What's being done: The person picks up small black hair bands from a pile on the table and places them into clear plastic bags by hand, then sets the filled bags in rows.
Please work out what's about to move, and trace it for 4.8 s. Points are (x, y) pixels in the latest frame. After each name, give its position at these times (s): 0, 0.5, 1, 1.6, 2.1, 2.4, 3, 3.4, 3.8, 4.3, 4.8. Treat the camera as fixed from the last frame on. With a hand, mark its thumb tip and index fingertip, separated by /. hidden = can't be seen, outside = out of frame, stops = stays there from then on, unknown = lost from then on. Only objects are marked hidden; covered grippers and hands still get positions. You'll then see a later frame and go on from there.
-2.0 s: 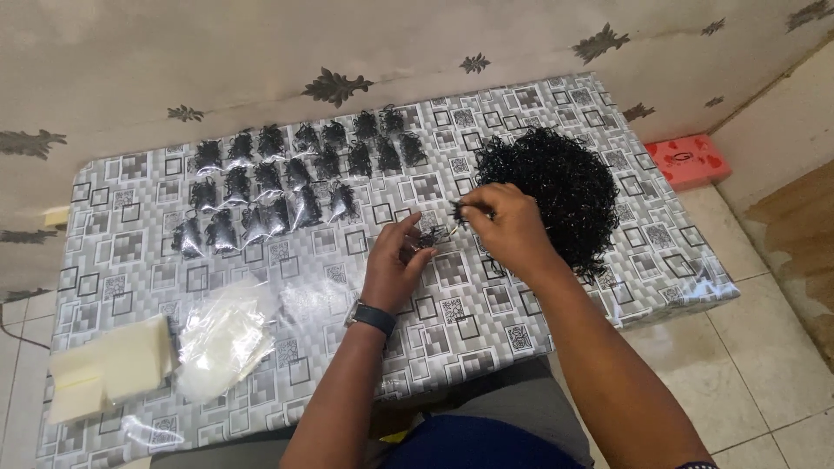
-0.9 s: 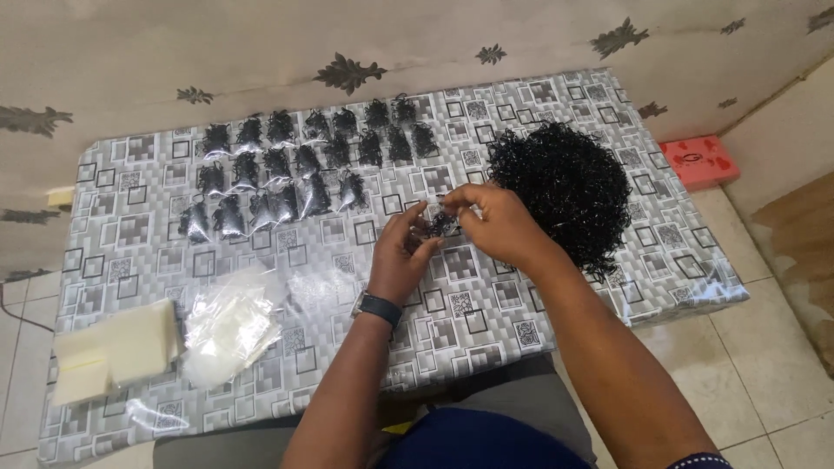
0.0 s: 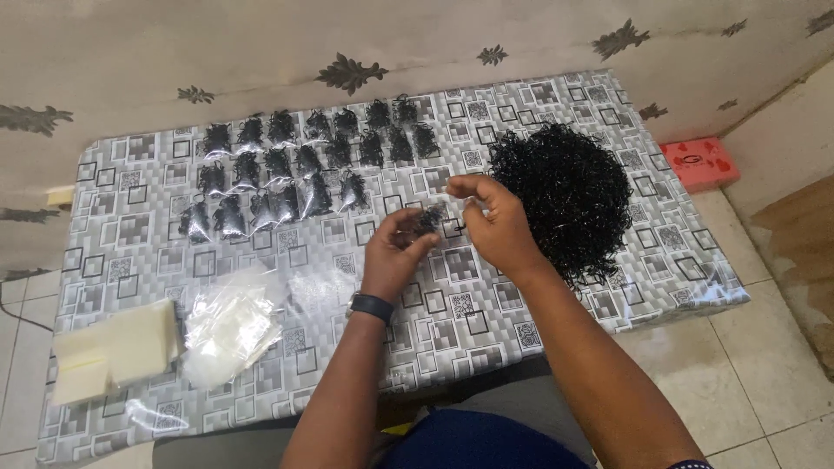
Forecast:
small clear plastic bag of black hair bands: (425, 223) (409, 219) (426, 228) (430, 238) (431, 241) (429, 239) (428, 237) (417, 234) (416, 239) (389, 191) (379, 186)
pinch of black hair bands: hidden hidden hidden (468, 222) (455, 224) (449, 224) (439, 227) hidden hidden hidden hidden
left hand: (437, 237)/(418, 209) (418, 228)/(403, 214) (426, 236)/(424, 223) (441, 254)/(434, 228) (444, 255)/(439, 227) (444, 256)/(437, 224) (443, 255)/(433, 219) (407, 229)/(412, 215) (399, 228)/(409, 222) (389, 229)/(355, 204) (389, 239)/(392, 209)
right hand: (469, 205)/(445, 185) (484, 235)/(482, 226) (518, 214)/(515, 209) (483, 213)/(475, 207) (443, 222)/(431, 220) (455, 222)/(432, 217) (467, 229)/(429, 217) (436, 267)/(430, 242) (428, 242)/(428, 231) (405, 187)/(411, 181) (414, 264)/(422, 233)

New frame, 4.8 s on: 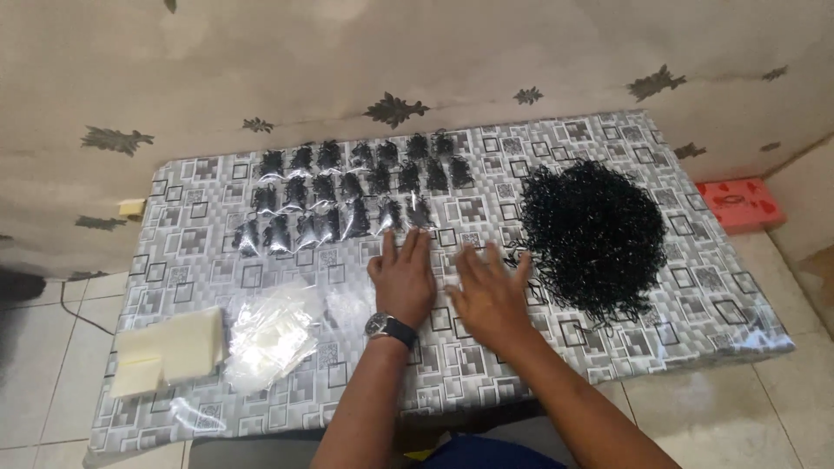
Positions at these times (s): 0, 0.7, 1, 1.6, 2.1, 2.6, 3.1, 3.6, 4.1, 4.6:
small clear plastic bag for hair bands: hidden hidden hidden hidden (260, 324) (452, 297) (472, 301) (476, 292) (478, 300) (452, 290)
left hand: (425, 263)/(428, 234) (357, 309)/(348, 289) (289, 335)/(286, 312) (291, 349)/(290, 324) (265, 309)/(263, 300) (452, 304)/(441, 262) (466, 301)/(468, 297) (472, 312)/(458, 262) (475, 326)/(451, 258) (476, 295)/(452, 252)
right hand: (447, 288)/(456, 260) (590, 261)/(587, 251) (571, 309)/(597, 271) (563, 300)/(561, 278) (539, 307)/(531, 291) (465, 314)/(453, 291) (482, 297)/(483, 292) (488, 297)/(483, 291) (489, 311)/(471, 298) (535, 301)/(540, 271)

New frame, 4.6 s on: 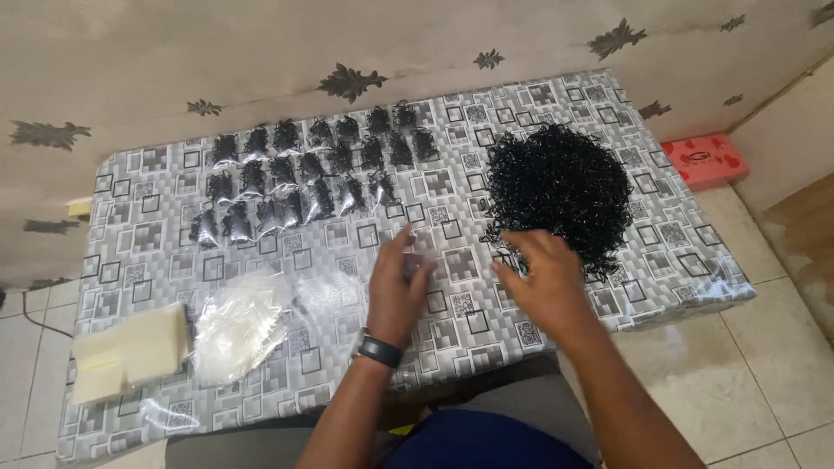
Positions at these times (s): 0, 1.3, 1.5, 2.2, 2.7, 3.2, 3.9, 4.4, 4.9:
small clear plastic bag for hair bands: (416, 264) (403, 232) (405, 232) (404, 233) (395, 234) (403, 238) (412, 236) (400, 232) (401, 236)
pinch of black hair bands: hidden hidden hidden hidden hidden (482, 205) (426, 213) hidden hidden
left hand: (440, 267)/(413, 226) (416, 243)/(398, 203) (420, 247)/(403, 205) (417, 244)/(396, 203) (414, 239)/(385, 200) (423, 247)/(400, 205) (420, 247)/(402, 205) (417, 242)/(392, 200) (419, 244)/(394, 203)
right hand: (498, 269)/(502, 238) (418, 216)/(413, 211) (419, 219)/(411, 214) (434, 198)/(428, 198) (511, 230)/(519, 209) (482, 216)/(482, 205) (436, 215)/(424, 211) (436, 257)/(429, 239) (551, 219)/(550, 209)

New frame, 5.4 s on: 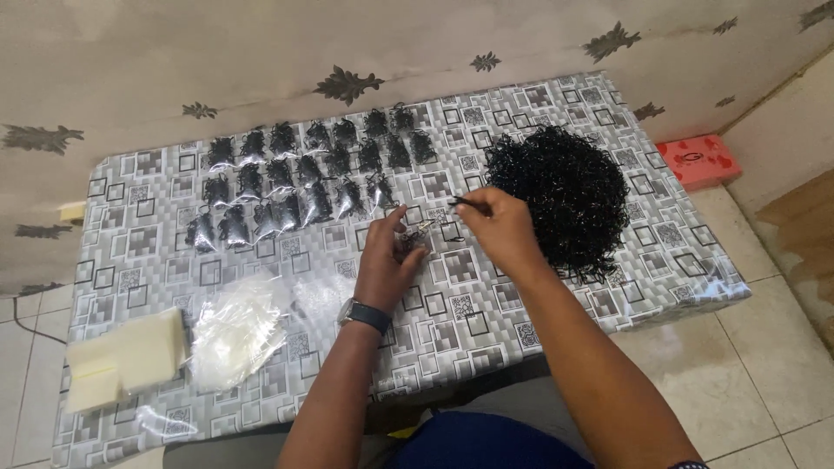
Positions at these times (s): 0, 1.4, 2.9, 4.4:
pinch of black hair bands: (463, 202) (422, 228) hidden hidden
left hand: (427, 251)/(405, 206) (428, 252)/(395, 202) (433, 265)/(425, 239) (423, 253)/(417, 232)
right hand: (458, 211)/(460, 203) (431, 229)/(418, 227) (444, 236)/(438, 234) (477, 242)/(471, 224)

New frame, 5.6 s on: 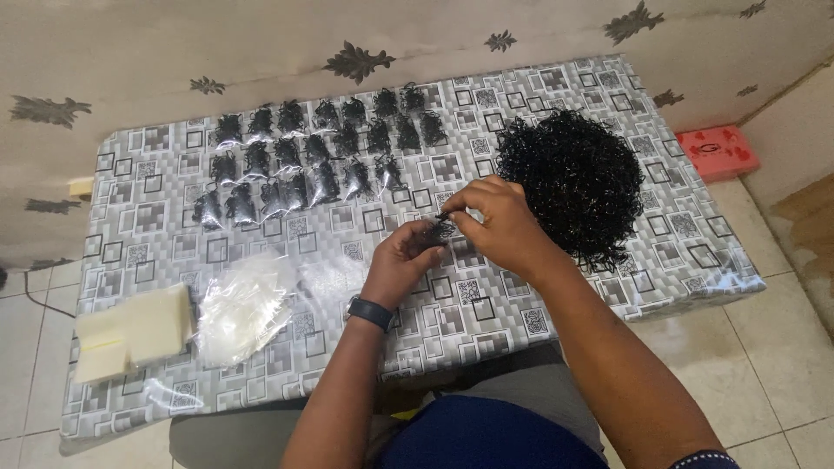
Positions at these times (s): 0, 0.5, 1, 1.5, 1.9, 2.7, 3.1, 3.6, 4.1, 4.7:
small clear plastic bag for hair bands: (430, 237) (431, 233) (429, 239) (421, 232) (414, 225) (417, 227) (419, 232) (429, 212) (421, 174) (418, 170)
left hand: (444, 252)/(437, 226) (444, 253)/(435, 220) (445, 252)/(436, 221) (428, 237)/(428, 224) (419, 234)/(415, 221) (418, 233)/(415, 218) (415, 227)/(414, 220) (413, 230)/(391, 200) stops
right hand: (453, 218)/(445, 214) (468, 213)/(448, 207) (462, 225)/(433, 207) (474, 209)/(451, 176) (457, 190)/(454, 166) (466, 235)/(458, 222) (432, 235)/(435, 227) (449, 220)/(450, 210) (441, 177)/(441, 168) (427, 205)/(430, 185)

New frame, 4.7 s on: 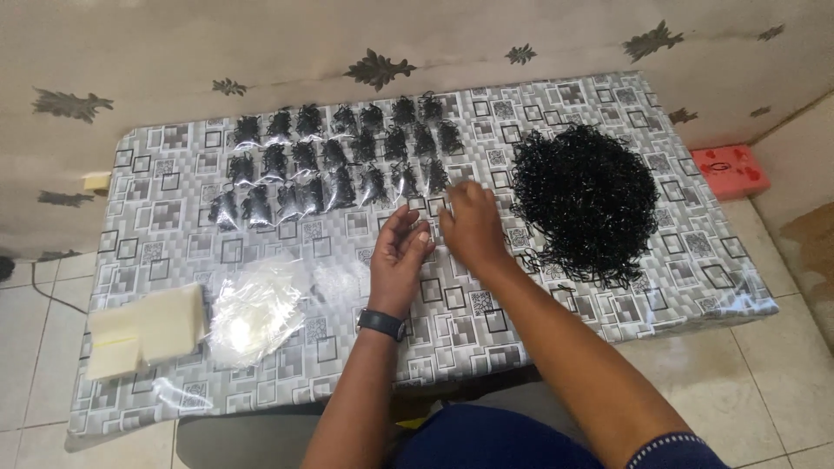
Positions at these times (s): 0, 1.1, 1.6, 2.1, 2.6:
left hand: (424, 237)/(404, 206) (291, 310)/(284, 295) (271, 331)/(277, 287) (252, 304)/(237, 271) (317, 276)/(307, 242)
right hand: (442, 211)/(446, 192) (573, 232)/(585, 211) (583, 255)/(567, 237) (521, 284)/(505, 274) (521, 285)/(504, 272)

